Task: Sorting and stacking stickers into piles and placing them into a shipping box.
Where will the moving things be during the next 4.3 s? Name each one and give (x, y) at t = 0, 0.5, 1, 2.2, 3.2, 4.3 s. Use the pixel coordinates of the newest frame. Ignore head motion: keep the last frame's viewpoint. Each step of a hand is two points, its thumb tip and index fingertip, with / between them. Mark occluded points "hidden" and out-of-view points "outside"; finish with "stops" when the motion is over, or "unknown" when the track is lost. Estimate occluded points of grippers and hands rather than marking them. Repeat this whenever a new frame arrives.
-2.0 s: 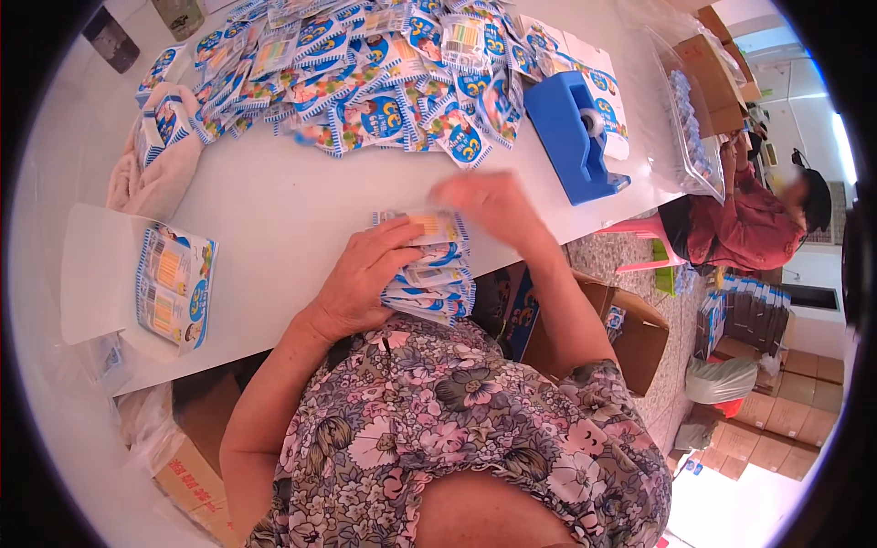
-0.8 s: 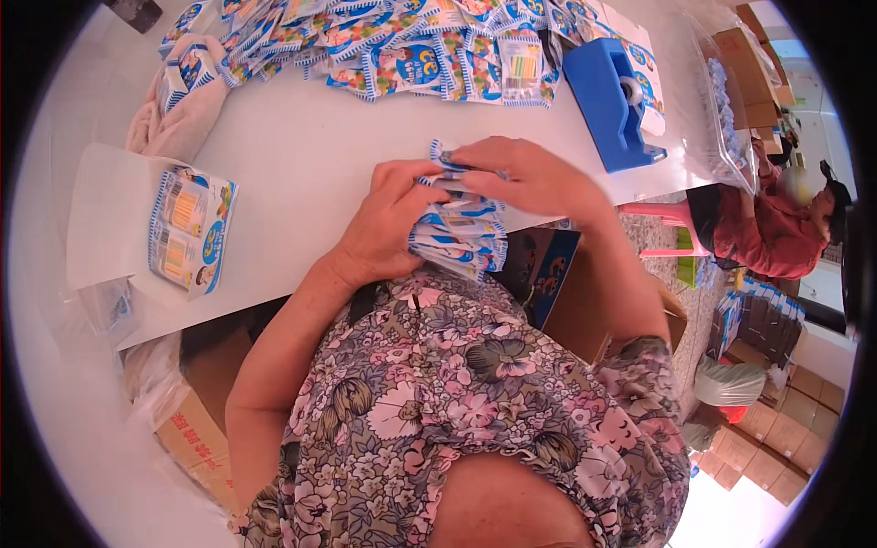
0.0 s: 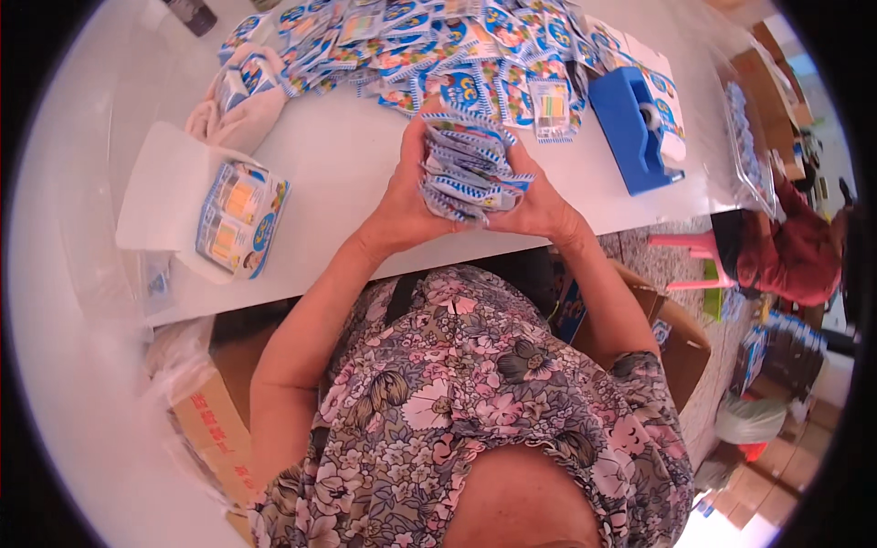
stack of blue and white packets: (469, 167) (470, 174) (423, 158) (279, 196) (274, 180) (275, 172)
white carton with blue logo: (222, 212) (222, 212) (222, 212) (265, 194) (268, 185) (266, 176)
left hand: (479, 234)/(425, 107) (504, 233)/(416, 121) (408, 261)/(313, 195) (342, 243)/(231, 238) (292, 238)/(246, 197) (366, 230)/(303, 161)
right hand: (470, 232)/(474, 122) (461, 222)/(459, 131) (419, 206)/(414, 137) (281, 190)/(274, 126) (329, 158)/(285, 149) (308, 152)/(306, 107)

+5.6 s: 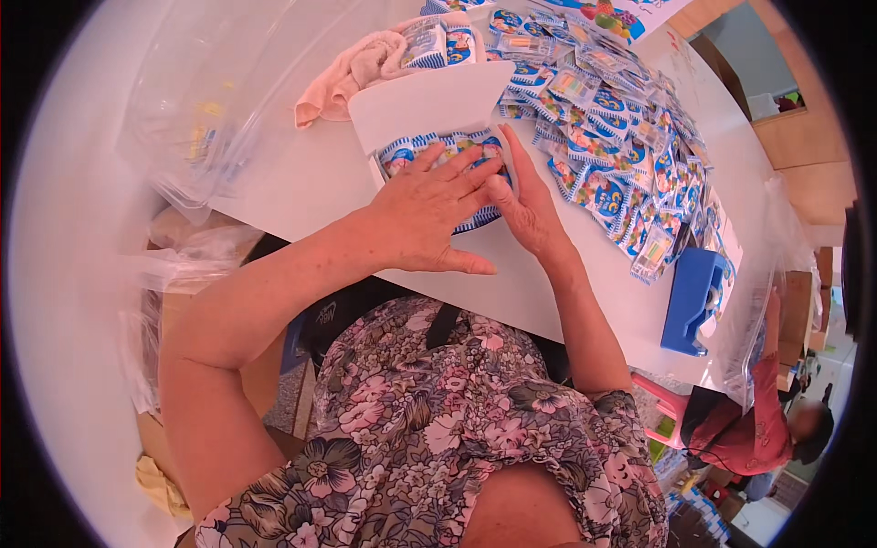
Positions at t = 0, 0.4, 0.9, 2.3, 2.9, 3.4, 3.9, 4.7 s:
white carton with blue logo: (438, 158) (435, 156) (434, 154) (459, 190) (467, 175) (467, 176) (470, 170) (475, 167)
left hand: (487, 270)/(496, 178) (482, 270)/(498, 181) (488, 257)/(497, 163) (424, 223)/(454, 188) (429, 217)/(454, 182) (419, 229)/(439, 200) (428, 221)/(445, 193) (434, 210)/(452, 160)
right hand: (487, 181)/(504, 131) (464, 196)/(489, 131) (475, 194)/(490, 140) (495, 234)/(474, 186) (499, 228)/(485, 178) (499, 231)/(490, 188) (505, 233)/(495, 189) (521, 219)/(511, 193)

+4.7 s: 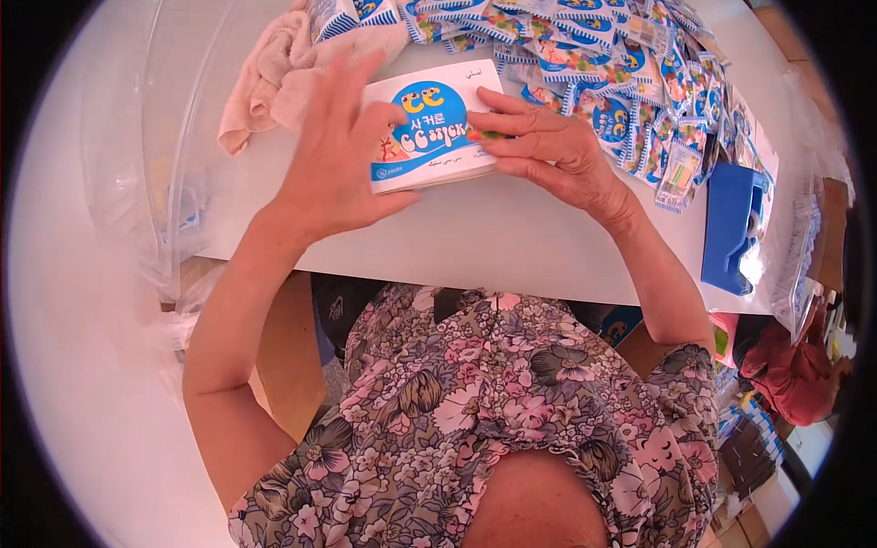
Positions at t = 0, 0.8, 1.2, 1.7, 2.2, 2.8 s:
white carton with blue logo: (432, 126) (446, 137) (491, 154) (554, 169) stops
left hand: (405, 184)/(399, 129) (431, 207)/(420, 142) (451, 198)/(457, 141) (527, 212)/(535, 156) stops
right hand: (503, 171)/(481, 146) (496, 197)/(491, 182) (548, 230)/(551, 211) (740, 257)/(730, 264) (743, 270)/(739, 269) (718, 285)/(713, 290)

